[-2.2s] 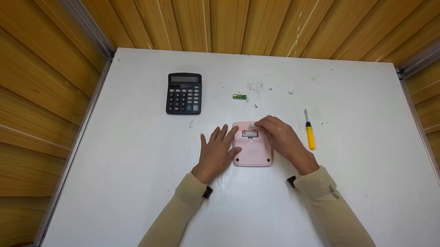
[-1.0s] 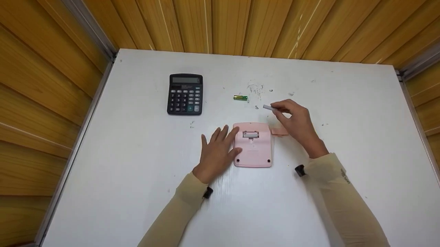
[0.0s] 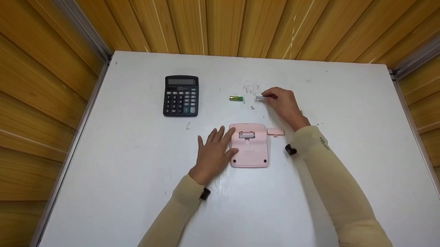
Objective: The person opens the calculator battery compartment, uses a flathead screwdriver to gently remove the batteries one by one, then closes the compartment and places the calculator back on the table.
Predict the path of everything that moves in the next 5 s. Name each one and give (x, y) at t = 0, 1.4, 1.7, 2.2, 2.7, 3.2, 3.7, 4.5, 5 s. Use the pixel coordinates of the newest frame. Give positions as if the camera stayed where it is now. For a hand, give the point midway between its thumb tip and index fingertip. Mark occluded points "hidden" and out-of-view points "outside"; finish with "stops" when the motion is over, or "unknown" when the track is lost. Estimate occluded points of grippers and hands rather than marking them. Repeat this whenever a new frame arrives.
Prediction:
right hand: (267, 99) (266, 99) (269, 97) (269, 100) (266, 113) (257, 129) (253, 139) stops

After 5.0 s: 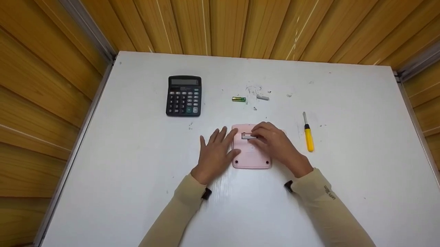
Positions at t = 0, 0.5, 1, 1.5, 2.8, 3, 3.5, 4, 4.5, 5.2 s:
grey battery: (249, 137) (250, 135) (252, 133) (259, 119) (261, 106) stops
right hand: (254, 141) (255, 138) (258, 134) (265, 122) (266, 108) (265, 107) (265, 107) (264, 106) (265, 106) (269, 106)

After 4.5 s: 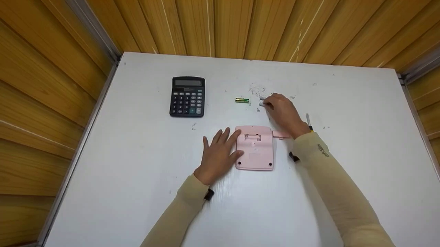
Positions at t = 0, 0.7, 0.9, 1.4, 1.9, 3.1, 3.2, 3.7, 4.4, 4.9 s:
pink battery cover: (280, 134) (280, 134) (280, 134) (280, 134) (279, 134) (278, 133) (278, 132) (275, 131) (260, 133) (251, 137)
right hand: (268, 107) (272, 108) (275, 111) (278, 128) (283, 138) (287, 138) (287, 138) (284, 136) (268, 140) (258, 143)

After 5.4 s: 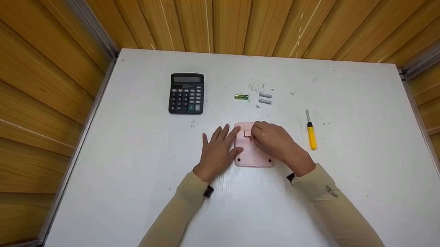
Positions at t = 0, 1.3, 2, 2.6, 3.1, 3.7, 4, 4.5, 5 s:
right hand: (255, 138) (254, 137) (254, 140) (255, 142) (258, 139) (269, 136) stops

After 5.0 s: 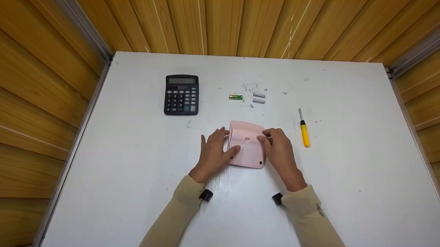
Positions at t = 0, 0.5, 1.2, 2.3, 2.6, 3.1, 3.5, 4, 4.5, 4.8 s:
pink calculator: (247, 145) (247, 146) (246, 146) (248, 145) (249, 145) (251, 147) (254, 148) (256, 149) stops
right hand: (263, 138) (262, 139) (258, 139) (259, 138) (266, 135) (272, 135) (274, 138) (278, 143) stops

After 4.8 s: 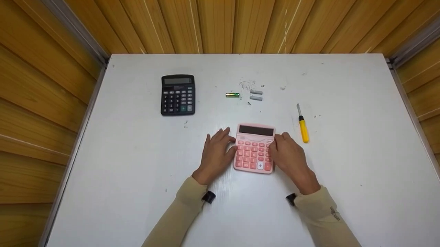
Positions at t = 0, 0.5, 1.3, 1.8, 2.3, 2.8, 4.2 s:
yellow-handled screwdriver: (302, 124) (302, 122) (305, 123) (318, 122) (326, 124) stops
right hand: (277, 142) (299, 130) (312, 127) (326, 127) (333, 129) (333, 129) (279, 151)

